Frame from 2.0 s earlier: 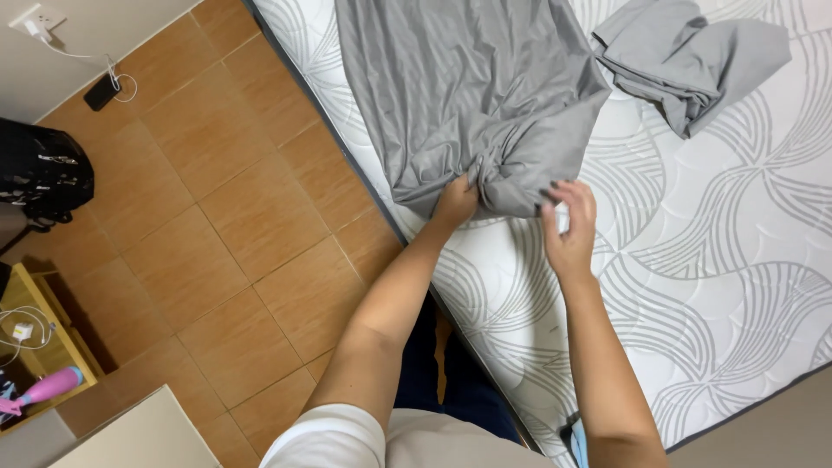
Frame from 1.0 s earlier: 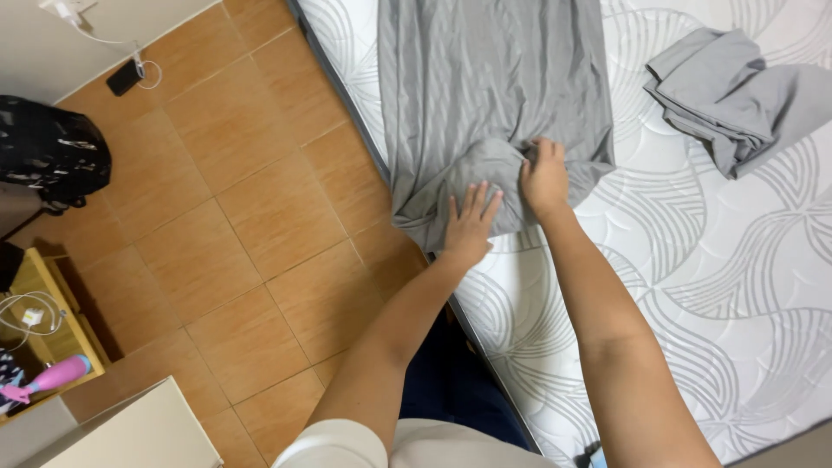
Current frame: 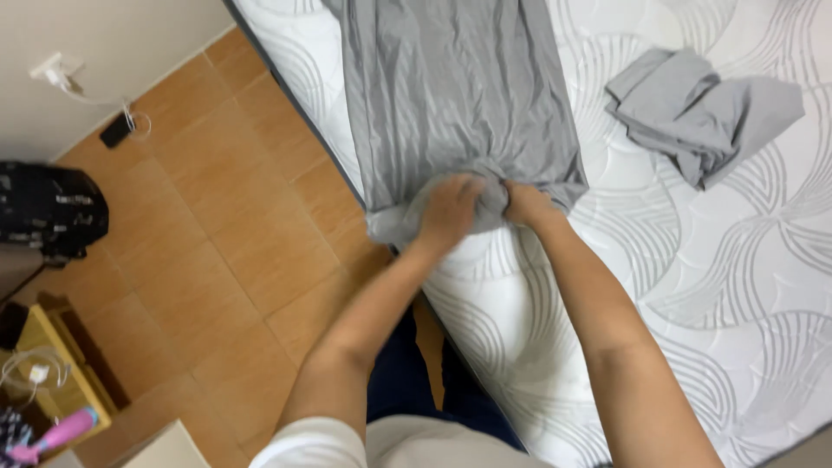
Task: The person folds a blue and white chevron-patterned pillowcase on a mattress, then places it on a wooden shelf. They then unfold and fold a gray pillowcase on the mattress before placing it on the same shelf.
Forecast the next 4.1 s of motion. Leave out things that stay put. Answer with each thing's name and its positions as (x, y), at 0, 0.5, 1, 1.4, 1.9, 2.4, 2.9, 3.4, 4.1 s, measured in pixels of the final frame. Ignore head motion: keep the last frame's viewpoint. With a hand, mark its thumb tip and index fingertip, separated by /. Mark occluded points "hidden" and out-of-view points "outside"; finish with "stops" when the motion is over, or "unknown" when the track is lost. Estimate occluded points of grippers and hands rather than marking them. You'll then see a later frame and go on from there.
gray striped sheet: (462, 110) (434, 43) (435, 37) (436, 24) outside outside outside outside outside
left hand: (471, 204)/(479, 185) (432, 162)/(428, 118) (440, 123)/(427, 79) (436, 155)/(435, 92) (411, 101)/(426, 77) outside outside (410, 1)/outside outside
right hand: (506, 215)/(502, 183) (467, 125)/(463, 106) (478, 128)/(464, 88) (464, 141)/(460, 73) (484, 117)/(466, 80) (454, 18)/outside outside outside/(490, 8) outside

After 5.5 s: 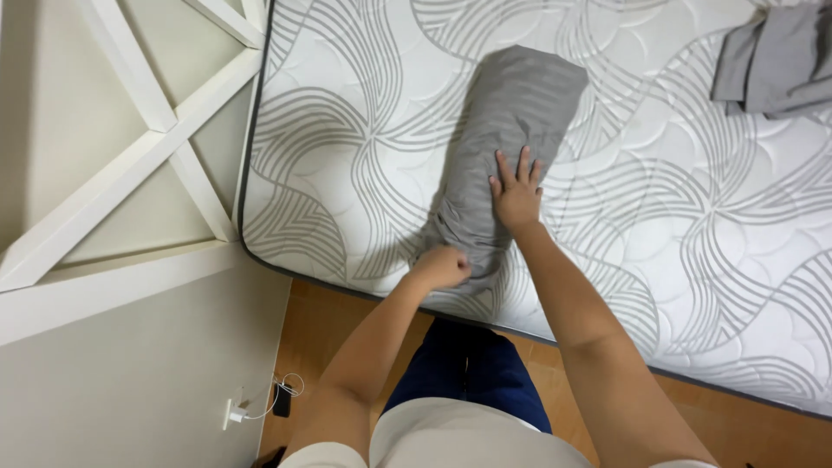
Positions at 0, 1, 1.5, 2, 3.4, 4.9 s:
gray striped sheet: (501, 156) (500, 198) (560, 229) outside outside outside
left hand: (468, 269)/(461, 271) (492, 173)/(489, 158) (550, 212)/(557, 196) outside/(755, 462) outside outside
right hand: (490, 180)/(498, 151) (528, 202)/(528, 194) (570, 253)/(585, 245) outside outside outside

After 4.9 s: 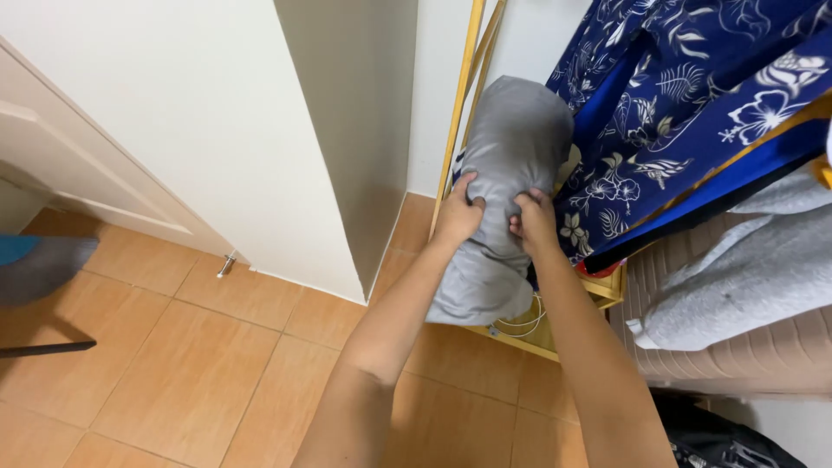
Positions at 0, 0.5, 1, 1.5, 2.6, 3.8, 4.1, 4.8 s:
gray striped sheet: (502, 195) (501, 169) (482, 247) (482, 247) hidden hidden hidden hidden
left hand: (479, 199)/(472, 172) (468, 220)/(475, 214) (454, 287)/(463, 276) outside/(378, 456) unknown
right hand: (519, 198)/(528, 187) (485, 222)/(484, 205) (466, 283)/(466, 268) (408, 422)/(399, 396) unknown

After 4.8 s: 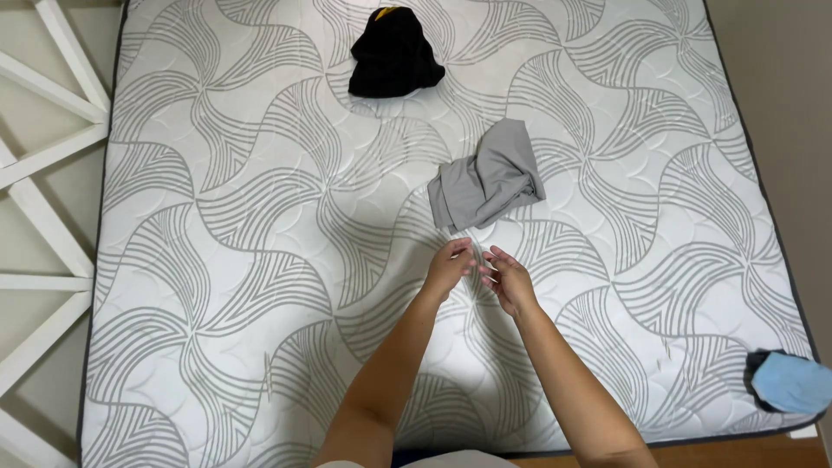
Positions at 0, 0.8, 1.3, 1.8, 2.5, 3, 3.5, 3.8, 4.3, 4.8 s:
plain gray pillowcase: (489, 179) (488, 170) (492, 215) (461, 310) (426, 411) (414, 424) (465, 401) (469, 424) (429, 390) (428, 369)
left hand: (469, 250)/(471, 242) (469, 211)/(471, 207) (503, 260)/(515, 252) (471, 353)/(466, 335) (411, 402)/(411, 390) (385, 400)/(386, 379) (418, 406)/(424, 388) (478, 433)/(483, 416) (361, 377)/(358, 364) (320, 349)/(319, 339)
right hand: (495, 259)/(491, 248) (498, 237)/(493, 230) (497, 266)/(520, 234) (505, 333)/(502, 317) (489, 420)/(508, 402) (393, 446)/(408, 424) (516, 416)/(517, 404) (495, 438)/(497, 417) (478, 419)/(491, 404) (533, 390)/(537, 387)

